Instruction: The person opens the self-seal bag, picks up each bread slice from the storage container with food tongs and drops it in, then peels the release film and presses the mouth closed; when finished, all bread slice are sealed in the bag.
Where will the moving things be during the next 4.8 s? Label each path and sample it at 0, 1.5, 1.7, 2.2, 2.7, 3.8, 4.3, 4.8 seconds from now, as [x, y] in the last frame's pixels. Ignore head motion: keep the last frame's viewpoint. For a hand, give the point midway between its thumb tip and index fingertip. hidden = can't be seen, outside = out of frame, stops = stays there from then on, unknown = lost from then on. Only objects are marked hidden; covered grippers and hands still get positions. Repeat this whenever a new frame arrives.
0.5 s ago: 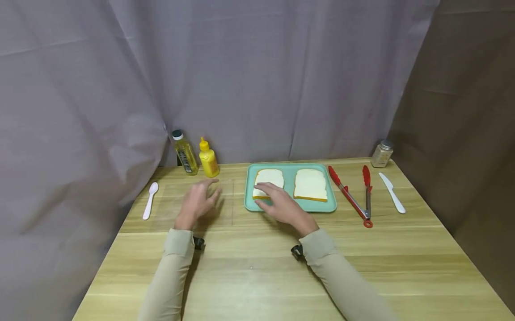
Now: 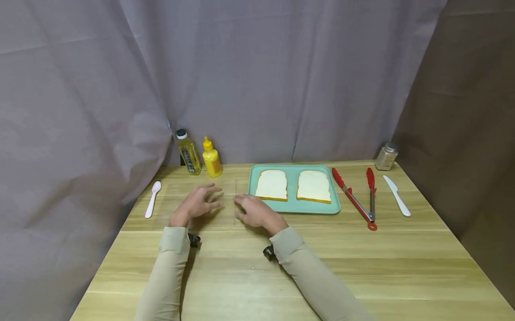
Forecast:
left hand: [231, 196] [221, 185] [223, 184] [224, 186] [228, 189] stops
right hand: [243, 204] [242, 200] [243, 202] [242, 206] [257, 201] [374, 188] [368, 201] [372, 199]

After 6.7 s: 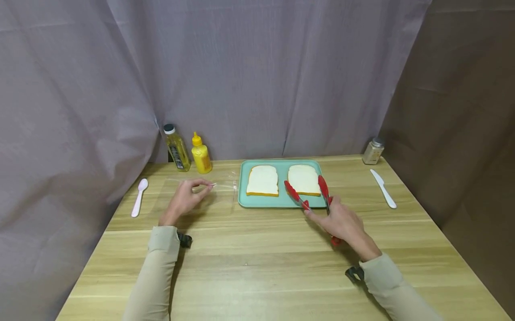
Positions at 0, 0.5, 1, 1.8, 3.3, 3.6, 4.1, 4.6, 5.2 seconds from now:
red and steel food tongs: [318, 204] [324, 195] [320, 198] [322, 197] [314, 191] [303, 193] [290, 195] [279, 199] [274, 198]
white bread slice: [303, 180] [301, 174] [300, 174] [301, 174] [283, 170] [269, 175] [253, 182] [243, 189] [236, 190]
right hand: [326, 207] [331, 192] [327, 195] [330, 195] [328, 193] [317, 195] [302, 197] [293, 200] [287, 200]

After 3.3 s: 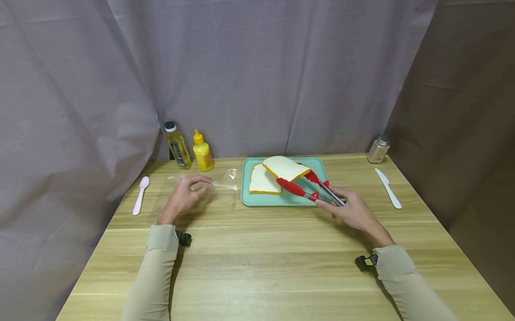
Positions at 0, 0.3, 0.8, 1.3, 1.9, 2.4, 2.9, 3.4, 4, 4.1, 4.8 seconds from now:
red and steel food tongs: [317, 191] [306, 193] [292, 195] [281, 198] [276, 198] [268, 198] [269, 198] [269, 197] [263, 199] [261, 200] [248, 200]
white bread slice: [286, 169] [271, 174] [255, 181] [245, 188] [238, 189] [229, 189] [229, 189] [230, 191] [226, 192] [224, 192] [214, 193]
right hand: [331, 193] [320, 195] [305, 196] [296, 199] [290, 200] [282, 200] [283, 198] [283, 199] [277, 201] [275, 201] [262, 201]

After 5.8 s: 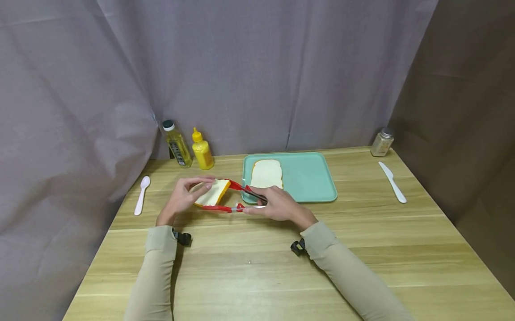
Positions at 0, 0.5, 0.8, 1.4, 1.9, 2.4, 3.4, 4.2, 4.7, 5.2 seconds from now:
red and steel food tongs: [239, 200] [237, 200] [235, 196] [230, 198] [232, 196] [234, 195] [272, 191] [280, 186] [299, 187] [306, 185]
white bread slice: [267, 174] [267, 174] [267, 174] [267, 174] [267, 174] [267, 174] [267, 174] [267, 175] [275, 172] [278, 170]
right hand: [254, 198] [251, 201] [249, 197] [243, 198] [245, 196] [248, 194] [284, 192] [290, 188] [310, 189] [318, 190]

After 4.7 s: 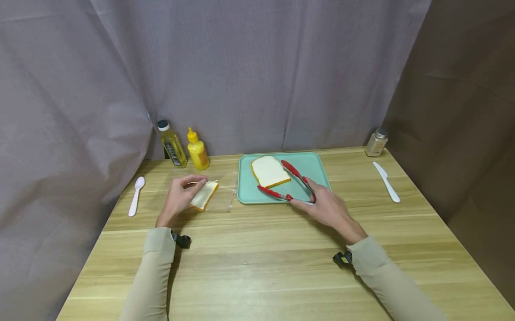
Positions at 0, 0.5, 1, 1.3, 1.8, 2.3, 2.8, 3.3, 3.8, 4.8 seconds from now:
red and steel food tongs: [295, 187] [302, 185] [298, 185] [298, 185] [296, 184] [296, 184] [295, 182] [291, 188] [283, 195] [265, 196]
white bread slice: [270, 172] [274, 170] [274, 170] [273, 169] [273, 169] [270, 168] [266, 168] [255, 176] [245, 188] [228, 189]
right hand: [305, 189] [314, 190] [309, 188] [309, 187] [307, 184] [307, 185] [306, 185] [304, 190] [297, 197] [278, 197]

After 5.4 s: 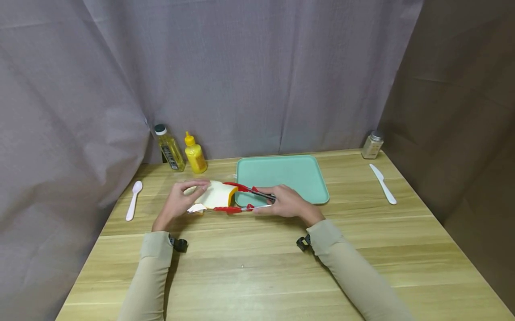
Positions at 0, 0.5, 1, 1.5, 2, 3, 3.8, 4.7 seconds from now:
red and steel food tongs: [249, 200] [242, 200] [234, 199] [229, 199] [227, 198] stops
white bread slice: [216, 194] [209, 196] [206, 195] [203, 195] stops
right hand: [263, 200] [254, 199] [248, 198] [240, 198] stops

